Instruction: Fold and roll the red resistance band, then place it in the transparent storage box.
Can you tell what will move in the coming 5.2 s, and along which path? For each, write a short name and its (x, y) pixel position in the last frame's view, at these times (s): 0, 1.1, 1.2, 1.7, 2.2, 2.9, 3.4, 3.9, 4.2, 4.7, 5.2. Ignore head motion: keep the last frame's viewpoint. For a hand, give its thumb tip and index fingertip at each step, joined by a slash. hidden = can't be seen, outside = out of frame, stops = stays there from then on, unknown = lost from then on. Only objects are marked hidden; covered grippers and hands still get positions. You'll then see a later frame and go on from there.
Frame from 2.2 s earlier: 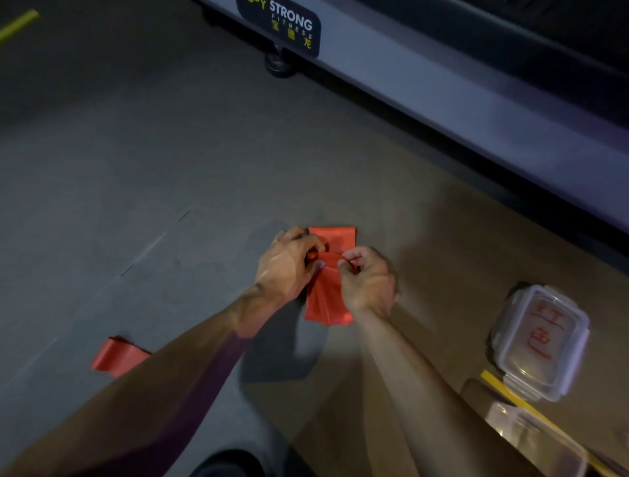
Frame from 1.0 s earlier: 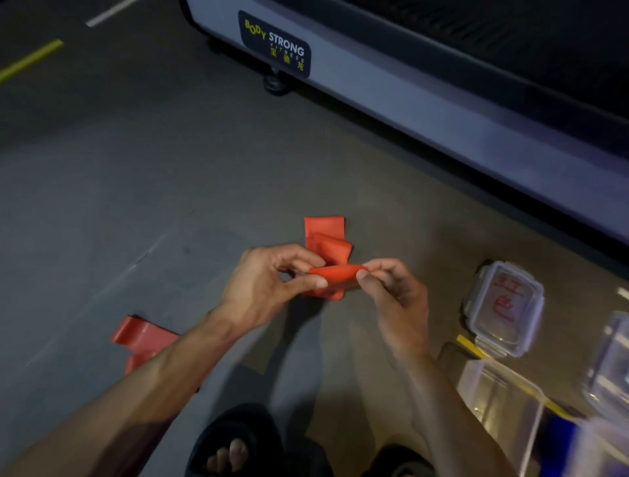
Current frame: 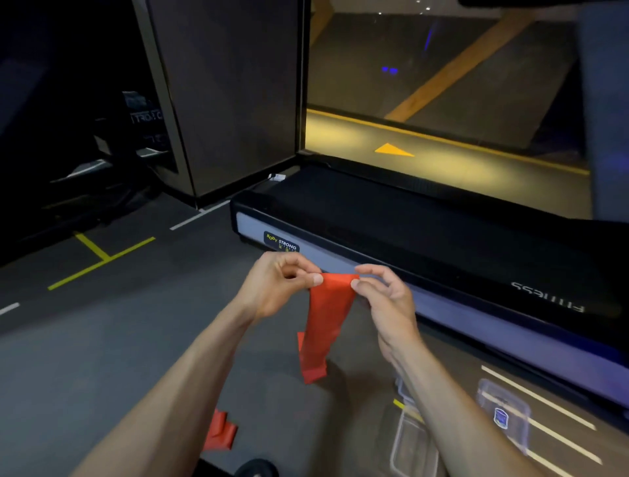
red resistance band: (322, 323) (313, 341) (315, 342) (317, 355) (314, 362) (321, 366) (319, 369) (324, 369) (329, 364) (329, 369) (330, 372)
left hand: (320, 282)/(317, 280) (305, 290)/(316, 286) (305, 291)/(313, 285) (315, 302)/(321, 300) (318, 317)/(321, 314) (323, 328)/(331, 321) (321, 322)/(327, 319) (325, 319)/(332, 315) (329, 326)/(331, 326) (332, 329)/(341, 299) (332, 329)/(338, 322)
right hand: (350, 284)/(355, 272) (346, 293)/(341, 282) (346, 296)/(342, 284) (348, 305)/(343, 295) (341, 318)/(343, 318) (349, 326)/(358, 332) (340, 322)/(340, 332) (334, 322)/(339, 329) (343, 310)/(347, 321) (344, 321)/(338, 328) (342, 325)/(337, 327)

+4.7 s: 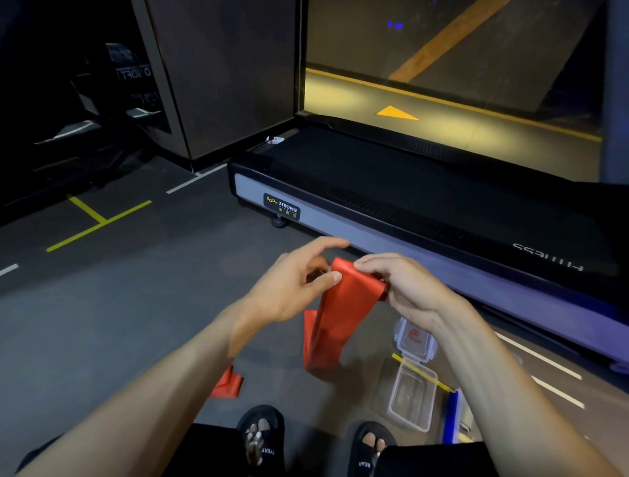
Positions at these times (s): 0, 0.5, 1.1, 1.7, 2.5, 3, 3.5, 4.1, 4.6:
left hand: (340, 275)/(349, 245) (340, 275)/(346, 268) (340, 270)/(341, 264) (335, 265)/(339, 276) (339, 262)/(339, 268) (340, 266)/(344, 274) (344, 268)/(348, 264) (338, 262)/(344, 262) (332, 259)/(343, 235)
right hand: (352, 267)/(346, 273) (349, 271)/(344, 275) (337, 268)/(349, 276) (349, 259)/(354, 271) (340, 273)/(348, 270) (351, 256)/(355, 268) (350, 261)/(363, 288) (346, 259)/(353, 260) (346, 254)/(349, 271)

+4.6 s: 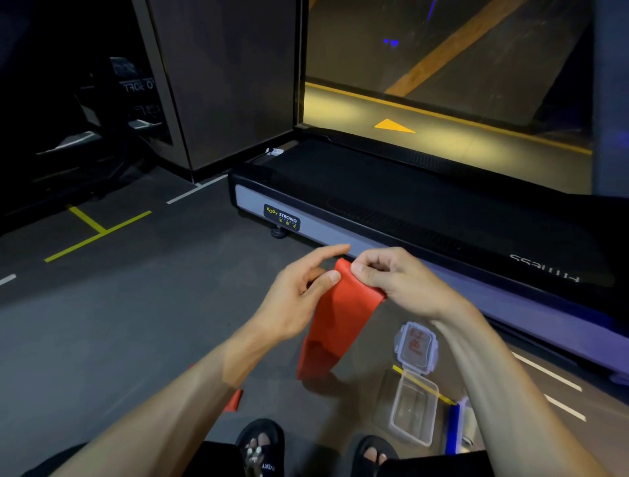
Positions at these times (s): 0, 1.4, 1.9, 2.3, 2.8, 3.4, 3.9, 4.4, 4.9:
red resistance band: (337, 319) (331, 318) (331, 317) (338, 318) (331, 323) (341, 320) (335, 328) (347, 321) (345, 331)
left hand: (336, 272)/(347, 248) (337, 274)/(345, 256) (335, 269)/(341, 260) (336, 274)/(340, 247) (339, 275)/(343, 269) (344, 275)/(351, 252) (342, 276)/(346, 275) (343, 280)/(348, 290) (346, 276)/(356, 275)
right hand: (350, 267)/(353, 283) (346, 259)/(355, 286) (344, 262)/(347, 270) (355, 256)/(354, 272) (347, 272)/(352, 286) (359, 263)/(359, 274) (350, 271)/(358, 289) (362, 256)/(366, 270) (365, 253)/(392, 282)

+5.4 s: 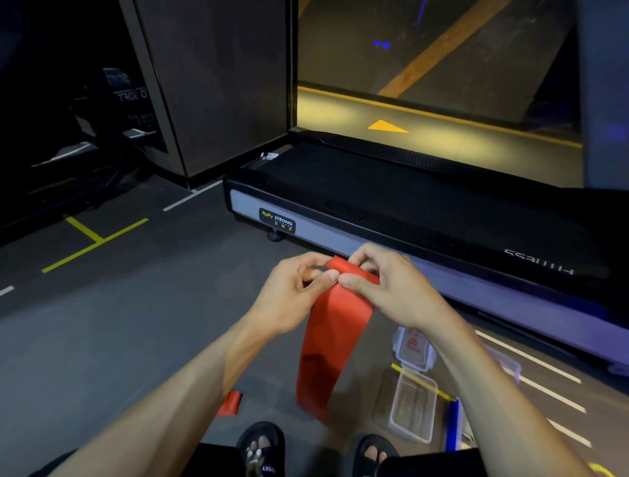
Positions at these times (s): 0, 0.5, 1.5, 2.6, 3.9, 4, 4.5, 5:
red resistance band: (332, 331) (339, 327) (333, 330) (348, 337) (338, 344) (335, 345) stops
left hand: (335, 272)/(341, 267) (336, 267)/(344, 279) (335, 263)/(346, 262) (345, 276)/(360, 290) (342, 278)/(359, 289) (341, 278)/(354, 291) (342, 280)/(352, 261) (341, 276)/(351, 274)
right hand: (338, 277)/(348, 274) (355, 251)/(361, 264) (341, 263)/(353, 268) (354, 257)/(360, 271) (355, 252)/(375, 284) (354, 252)/(374, 285) (351, 262)/(347, 273) (337, 276)/(341, 275)

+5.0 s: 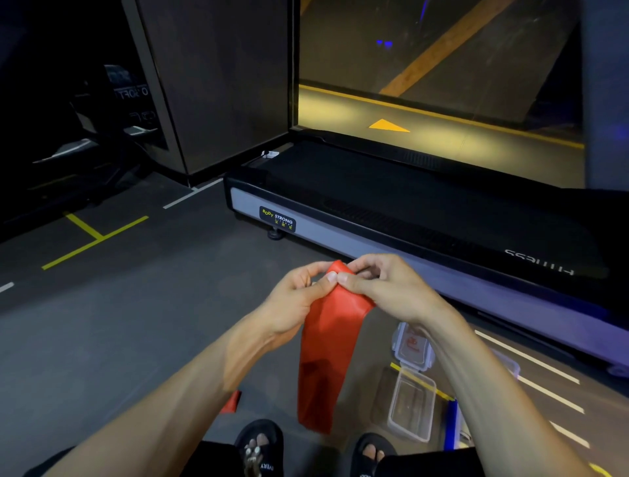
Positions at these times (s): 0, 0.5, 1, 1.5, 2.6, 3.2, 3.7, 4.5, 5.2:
left hand: (341, 275)/(351, 273) (341, 280)/(353, 277) (332, 277)/(338, 279) (334, 290)/(341, 296) (329, 286)/(327, 297) (332, 283)/(343, 279) (336, 291)/(346, 299) (332, 286)/(338, 302) (340, 280)/(336, 299)
right hand: (336, 275)/(340, 274) (342, 269)/(345, 278) (337, 271)/(339, 288) (341, 280)/(347, 275) (342, 271)/(341, 280) (340, 274)/(340, 279) (357, 253)/(355, 270) (358, 262)/(347, 271) (336, 271)/(340, 267)

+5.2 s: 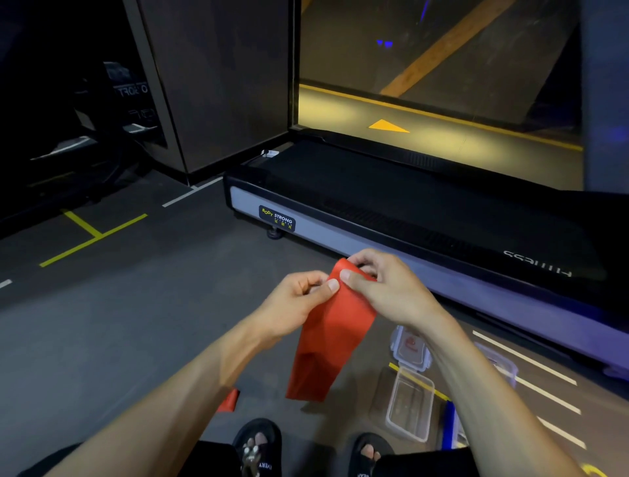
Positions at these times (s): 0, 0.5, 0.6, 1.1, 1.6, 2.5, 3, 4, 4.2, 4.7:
red resistance band: (330, 330) (338, 331) (339, 331) (332, 339) (327, 329) (343, 343) (334, 338) (340, 341) (340, 329) (347, 334)
left hand: (342, 279)/(337, 299) (331, 272)/(343, 294) (326, 288)/(346, 291) (315, 308)/(338, 313) (319, 301)/(341, 298) (350, 320)/(352, 310) (342, 325)/(346, 320) (337, 302)/(334, 315) (334, 304)/(334, 310) (337, 302)/(339, 295)
right hand: (338, 271)/(341, 267) (340, 262)/(336, 269) (338, 265)/(330, 266) (334, 265)/(323, 264) (341, 266)/(329, 264) (339, 264)/(327, 264) (344, 260)/(335, 269) (358, 251)/(359, 276) (357, 249)/(361, 278) (361, 241)/(361, 268)

